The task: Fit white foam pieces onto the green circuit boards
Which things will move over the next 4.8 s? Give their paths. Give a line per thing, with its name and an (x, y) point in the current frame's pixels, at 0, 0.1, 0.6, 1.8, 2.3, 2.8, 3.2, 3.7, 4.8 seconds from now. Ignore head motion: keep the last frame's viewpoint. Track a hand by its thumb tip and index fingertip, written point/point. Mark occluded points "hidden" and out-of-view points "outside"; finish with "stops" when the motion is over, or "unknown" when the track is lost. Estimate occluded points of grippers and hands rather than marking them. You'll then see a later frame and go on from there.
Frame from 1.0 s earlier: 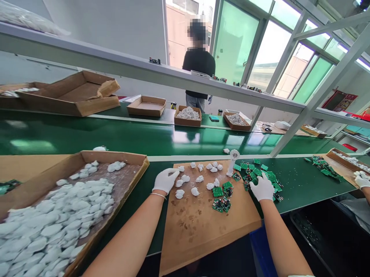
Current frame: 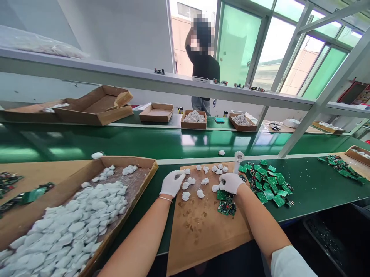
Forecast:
green circuit board: (221, 195) (221, 195) (222, 195) (196, 178) (199, 180) (202, 185) stops
green circuit board: (223, 182) (226, 179) (231, 180) hidden hidden hidden hidden hidden hidden
left hand: (183, 174)/(185, 173) (190, 177)/(191, 174) (219, 201)/(224, 191) (199, 182)/(197, 173) (205, 184)/(200, 177) (208, 188)/(207, 182) stops
right hand: (221, 185)/(221, 184) (223, 182)/(222, 179) (233, 168)/(228, 166) (217, 175)/(212, 178) (213, 181)/(210, 179) (214, 183)/(211, 179) (210, 185)/(208, 182) (223, 170)/(218, 168) (212, 182)/(210, 179)

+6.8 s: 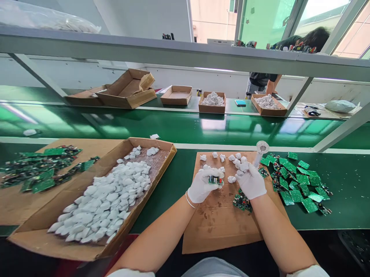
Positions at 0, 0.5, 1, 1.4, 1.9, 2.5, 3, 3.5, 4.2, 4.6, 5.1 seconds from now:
green circuit board: (215, 180) (213, 178) (213, 179) (213, 180) (211, 196) (192, 197) (205, 185) (222, 176) (223, 180) (217, 172) (212, 169)
left hand: (219, 186)/(221, 177) (216, 181)/(218, 177) (218, 181)/(217, 179) (219, 183)/(218, 181) (212, 199)/(211, 193) (199, 211)/(197, 196) (215, 191)/(211, 182) (223, 179)/(227, 168) (227, 190)/(227, 169) (224, 179)/(217, 165) (221, 171)/(214, 165)
right hand: (247, 162)/(247, 169) (248, 160)/(247, 167) (247, 161)/(246, 164) (246, 160)/(248, 165) (247, 160)/(249, 165) (244, 162)/(245, 164) (236, 171)/(234, 162) (227, 179)/(229, 173) (230, 183)/(228, 171) (223, 180)/(227, 178) (223, 194)/(220, 193)

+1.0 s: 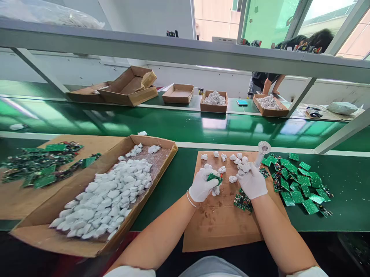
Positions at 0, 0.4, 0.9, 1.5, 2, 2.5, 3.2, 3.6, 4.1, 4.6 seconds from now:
green circuit board: (214, 178) (215, 180) (212, 195) (194, 196) (206, 184) (224, 175) (224, 180) (218, 172) (214, 168) (212, 165)
left hand: (219, 180)/(219, 179) (220, 182)/(219, 180) (213, 198)/(212, 193) (201, 210)/(199, 195) (217, 190)/(213, 181) (224, 179)/(228, 168) (228, 190)/(229, 169) (225, 179)/(219, 165) (223, 171)/(216, 164) (221, 169)/(214, 162)
right hand: (249, 161)/(248, 164) (248, 160)/(250, 165) (249, 160)/(251, 165) (246, 162)/(247, 164) (238, 170)/(235, 161) (229, 179)/(231, 173) (232, 183)/(229, 171) (225, 179)/(228, 178) (224, 194)/(221, 192) (232, 156)/(231, 144)

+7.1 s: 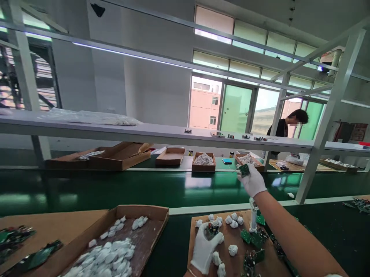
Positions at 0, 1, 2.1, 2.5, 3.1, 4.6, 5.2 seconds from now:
green circuit board: (212, 229) (219, 233) (220, 239) (218, 242) stops
green circuit board: (245, 170) (237, 240) (238, 248) stops
left hand: (224, 232)/(215, 225) (224, 244)/(218, 220) (222, 250)/(223, 235) (220, 247)/(222, 236) (221, 247)/(223, 236) (224, 248)/(226, 237) (224, 248)/(226, 237)
right hand: (247, 172)/(242, 174) (230, 242)/(225, 241) (231, 243)/(230, 247) (229, 240)/(228, 244) (229, 247)/(230, 254) (228, 250)/(229, 254) (228, 251)/(230, 257)

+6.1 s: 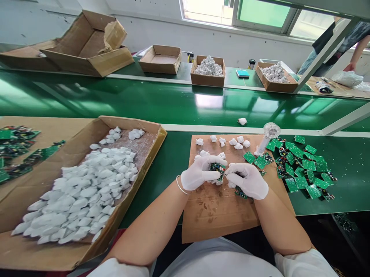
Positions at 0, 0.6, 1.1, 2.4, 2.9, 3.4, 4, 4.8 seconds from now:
green circuit board: (217, 170) (217, 169) (216, 169) (216, 168) (216, 167) (214, 164) (214, 157) (220, 168)
green circuit board: (239, 175) (238, 175) (237, 176) (236, 174) (236, 173) (239, 172) (244, 169) (243, 175)
left hand: (221, 176)/(226, 165) (221, 176)/(221, 165) (220, 175)/(222, 165) (221, 175)/(220, 164) (220, 174)/(220, 163) (218, 169)/(219, 158) (219, 158)/(218, 157) (226, 175)/(226, 166)
right hand: (226, 177)/(225, 180) (226, 176)/(224, 183) (225, 176)/(224, 184) (226, 175)/(224, 183) (225, 177)/(223, 180) (227, 173)/(226, 173) (234, 164)/(231, 169) (231, 174)/(231, 181)

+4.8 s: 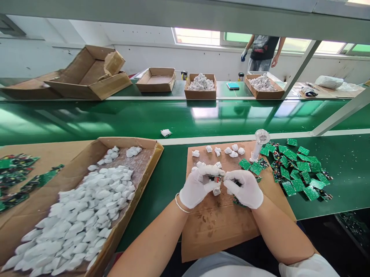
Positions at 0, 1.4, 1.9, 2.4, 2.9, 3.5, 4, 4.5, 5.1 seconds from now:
green circuit board: (214, 178) (216, 180) (207, 170) (205, 168) (214, 179) (217, 188) (216, 187) stops
left hand: (221, 184)/(219, 175) (221, 187)/(222, 179) (208, 168)/(209, 168) (204, 165)/(206, 166) (217, 186)/(215, 180) (217, 187)/(225, 183) stops
right hand: (226, 183)/(225, 190) (225, 187)/(228, 189) (228, 174)/(226, 179) (230, 172)/(229, 180) (226, 186)/(226, 196) (226, 190)/(228, 199) (226, 188)/(226, 196) stops

